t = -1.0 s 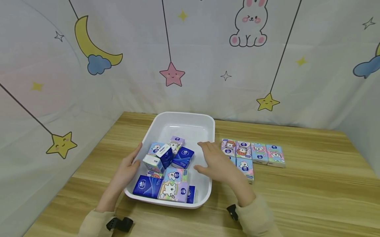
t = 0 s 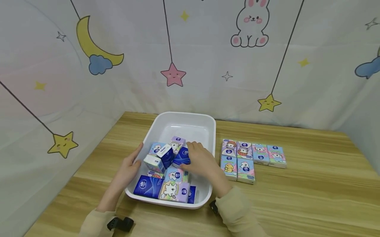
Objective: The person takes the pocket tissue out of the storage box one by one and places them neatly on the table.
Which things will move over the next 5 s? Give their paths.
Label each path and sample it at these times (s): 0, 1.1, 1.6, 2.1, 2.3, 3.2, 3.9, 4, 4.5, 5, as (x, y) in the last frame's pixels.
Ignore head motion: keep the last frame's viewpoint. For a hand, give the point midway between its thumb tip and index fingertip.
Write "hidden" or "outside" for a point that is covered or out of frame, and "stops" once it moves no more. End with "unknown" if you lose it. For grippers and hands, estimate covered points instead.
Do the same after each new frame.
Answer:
dark blue tissue pack: (183, 156) (183, 157) (184, 156) (185, 155) (187, 157) (198, 157) (209, 157) (210, 157) (218, 158) (230, 161)
right hand: (181, 154) (182, 157) (182, 156) (183, 154) (184, 155) (195, 155) (206, 157) (206, 156) (214, 157) (227, 159)

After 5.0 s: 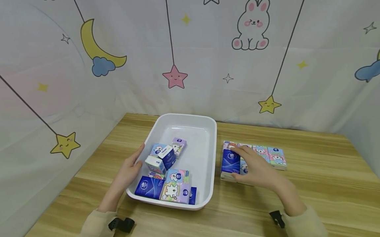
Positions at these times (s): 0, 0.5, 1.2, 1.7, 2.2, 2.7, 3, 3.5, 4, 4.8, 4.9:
dark blue tissue pack: (231, 162) (244, 163) (260, 167) (266, 168) (265, 170) stops
right hand: (227, 161) (240, 162) (253, 166) (259, 167) (259, 169) (258, 170) (257, 171) (256, 171) (253, 168) (232, 168) (227, 169)

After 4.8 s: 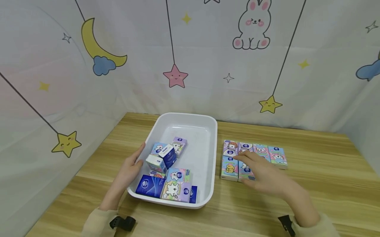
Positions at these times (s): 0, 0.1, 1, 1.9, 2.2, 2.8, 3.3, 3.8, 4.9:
purple cartoon tissue pack: (176, 190) (176, 190) (176, 190) (176, 190) (176, 190) (176, 190) (176, 193) (179, 191) (185, 183)
right hand: (233, 167) (228, 168) (194, 178) (177, 189) (172, 193) (168, 193) (171, 194) (175, 191) (178, 181)

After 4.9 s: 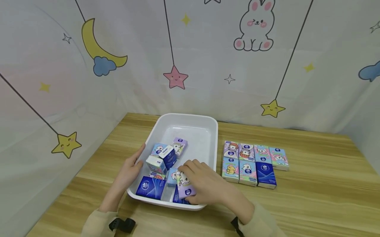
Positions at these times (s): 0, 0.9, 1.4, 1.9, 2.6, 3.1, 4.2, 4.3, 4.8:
purple cartoon tissue pack: (186, 184) (197, 181) (203, 178) (211, 180) (223, 179) (237, 174) (265, 172) (268, 172) (276, 171)
right hand: (178, 182) (189, 179) (195, 177) (201, 179) (215, 176) (229, 172) (256, 172) (257, 172) (266, 172)

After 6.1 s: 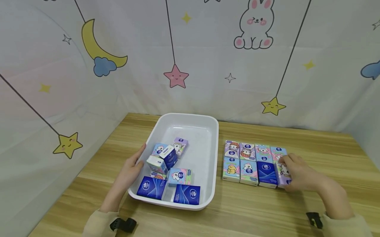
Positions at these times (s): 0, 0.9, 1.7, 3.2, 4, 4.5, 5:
right hand: (276, 175) (274, 176) (274, 175) (237, 163) (201, 183) (193, 186) (185, 189)

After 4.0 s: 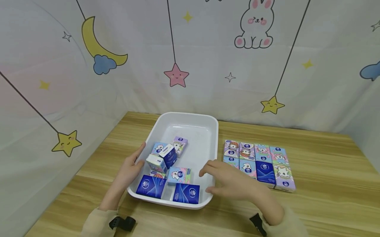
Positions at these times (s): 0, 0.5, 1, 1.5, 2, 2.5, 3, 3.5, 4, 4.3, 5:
dark blue tissue pack: (186, 193) (186, 193) (186, 193) (186, 193) (183, 195) (182, 192) (182, 189) (182, 185) (183, 180) (187, 180) (201, 178)
right hand: (200, 182) (192, 186) (185, 188) (181, 195) (178, 195) (179, 190) (176, 188) (175, 182) (176, 178) (179, 178) (194, 177)

